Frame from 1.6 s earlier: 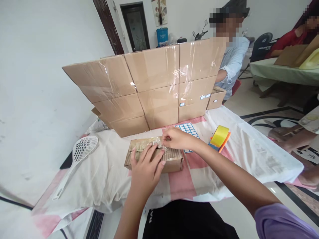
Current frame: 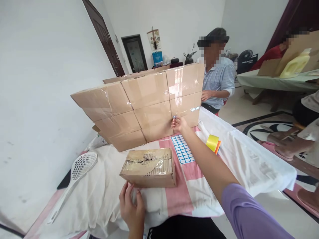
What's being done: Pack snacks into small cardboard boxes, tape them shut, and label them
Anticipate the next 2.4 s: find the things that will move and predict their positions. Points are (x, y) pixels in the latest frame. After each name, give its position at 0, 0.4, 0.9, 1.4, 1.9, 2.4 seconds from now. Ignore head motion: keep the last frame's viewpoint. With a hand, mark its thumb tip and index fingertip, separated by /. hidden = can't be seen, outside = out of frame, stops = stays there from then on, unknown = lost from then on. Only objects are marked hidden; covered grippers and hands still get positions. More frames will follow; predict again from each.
small cardboard box with torn top: (149, 167) (149, 167) (145, 168) (145, 167) (146, 167) (202, 171)
small blue-edged label: (175, 118) (178, 122) (177, 166) (176, 168) (174, 170) hidden
left hand: (136, 192)/(133, 185) (136, 191)/(131, 185) (123, 180)/(121, 180) (126, 179)/(125, 180) (126, 179)/(125, 180) (129, 176)/(129, 173)
right hand: (173, 114)/(171, 116) (176, 122)/(177, 125) (177, 168)/(180, 173) (174, 169)/(179, 176) (171, 193)/(177, 155) (232, 157)/(245, 134)

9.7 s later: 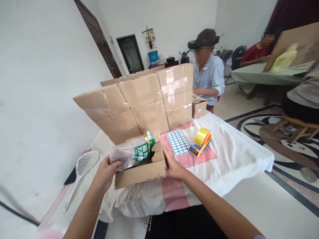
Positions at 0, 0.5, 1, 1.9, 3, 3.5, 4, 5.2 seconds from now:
small brown cardboard box: (142, 167) (139, 162) (138, 164) (140, 162) (140, 160) (140, 160) (140, 160) (146, 159)
green and clear snack bag: (133, 152) (147, 158) (140, 154) stops
orange and blue tape dispenser with yellow roll: (201, 142) (201, 142) (201, 142) (201, 142) (200, 150) (203, 152) hidden (204, 141)
strip of clear tape: hidden hidden hidden hidden hidden (194, 171) (182, 169) (155, 152)
left hand: (122, 161)/(119, 153) (127, 163)/(127, 151) (123, 181)/(113, 167) (161, 163)/(157, 151) (194, 165)/(195, 168) (192, 172)/(189, 173) (176, 168)/(176, 166) (137, 154)/(135, 145)
right hand: (158, 174)/(162, 146) (159, 179)/(163, 146) (162, 162)/(157, 155) (208, 142)/(214, 138) (208, 144)/(204, 153) (214, 143)/(203, 146) unknown

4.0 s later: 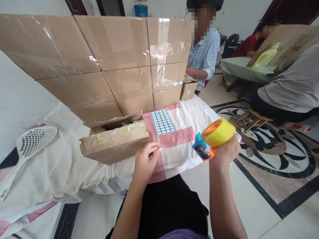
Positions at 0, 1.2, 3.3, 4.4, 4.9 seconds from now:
small brown cardboard box: (116, 140) (124, 139) (121, 139) (119, 139) (141, 133)
small blue-edged label: (175, 84) (175, 84) (174, 84) (146, 136) (172, 129)
strip of clear tape: (164, 149) (135, 129) hidden hidden hidden
left hand: (159, 148)/(158, 147) (110, 132)/(109, 120) (108, 145)/(117, 133) (103, 141)/(110, 139) unknown

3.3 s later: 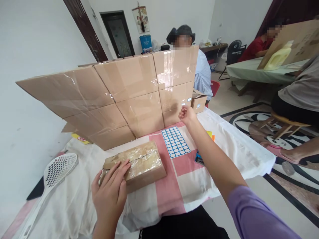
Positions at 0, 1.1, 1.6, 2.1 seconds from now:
small brown cardboard box: (135, 168) (133, 168) (156, 162) (226, 106)
small blue-edged label: (183, 104) (162, 163) (194, 157) hidden
left hand: (122, 180)/(130, 165) (117, 176)/(123, 170) unknown
right hand: (177, 109)/(182, 114) (157, 188)/(161, 146) (186, 177)/(190, 134) (226, 121)/(256, 103)

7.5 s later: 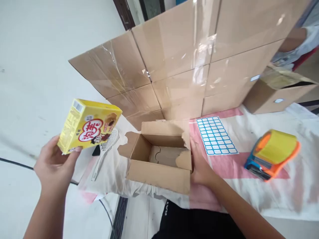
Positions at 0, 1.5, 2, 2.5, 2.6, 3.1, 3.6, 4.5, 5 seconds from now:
small brown cardboard box: hidden (162, 156) (170, 154) (177, 163) (180, 164) (177, 159) (177, 162) stops
yellow snack box: (90, 126) (181, 164) (181, 164) hidden hidden hidden hidden hidden hidden
orange and blue tape dispenser with yellow roll: (272, 155) (272, 155) (272, 155) (272, 155) (272, 155) (272, 155) (263, 163) (239, 183) (238, 190)

